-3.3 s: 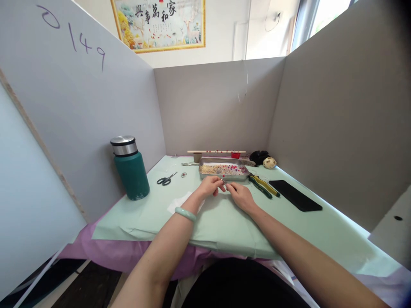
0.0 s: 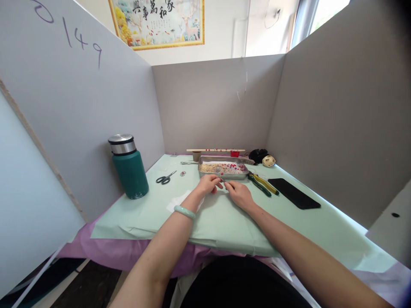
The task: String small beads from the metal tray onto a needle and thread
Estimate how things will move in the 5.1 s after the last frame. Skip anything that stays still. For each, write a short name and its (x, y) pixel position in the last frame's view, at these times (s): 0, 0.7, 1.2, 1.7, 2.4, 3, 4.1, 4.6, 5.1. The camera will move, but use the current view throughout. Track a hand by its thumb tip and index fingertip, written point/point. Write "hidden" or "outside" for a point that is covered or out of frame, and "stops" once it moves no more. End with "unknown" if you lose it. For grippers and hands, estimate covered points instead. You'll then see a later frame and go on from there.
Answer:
thin metal tweezers: (226, 181) (226, 182) (221, 184) (232, 178) (233, 175) (229, 180) stops
small beaded thread piece: (221, 180) (221, 180) (218, 175) (214, 174) (227, 185) (221, 178) stops
left hand: (223, 180)/(223, 182) (221, 182)/(222, 183) (218, 177)/(219, 175) (213, 170)/(214, 169) (227, 185)/(227, 187) (221, 177)/(220, 179) (223, 177)/(226, 183) (222, 177)/(220, 179) (223, 178)/(220, 180)

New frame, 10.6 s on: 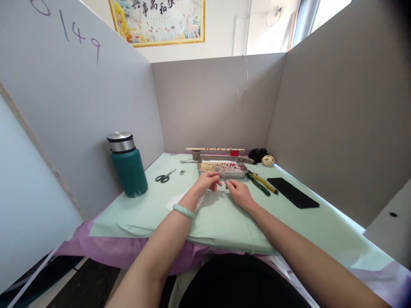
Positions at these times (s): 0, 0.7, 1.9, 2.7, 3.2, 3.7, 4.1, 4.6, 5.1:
left hand: (221, 177)/(222, 177) (219, 179)/(221, 180) (222, 179)/(220, 176) (221, 179)/(219, 185) (223, 177)/(223, 182) (219, 175)/(220, 178) stops

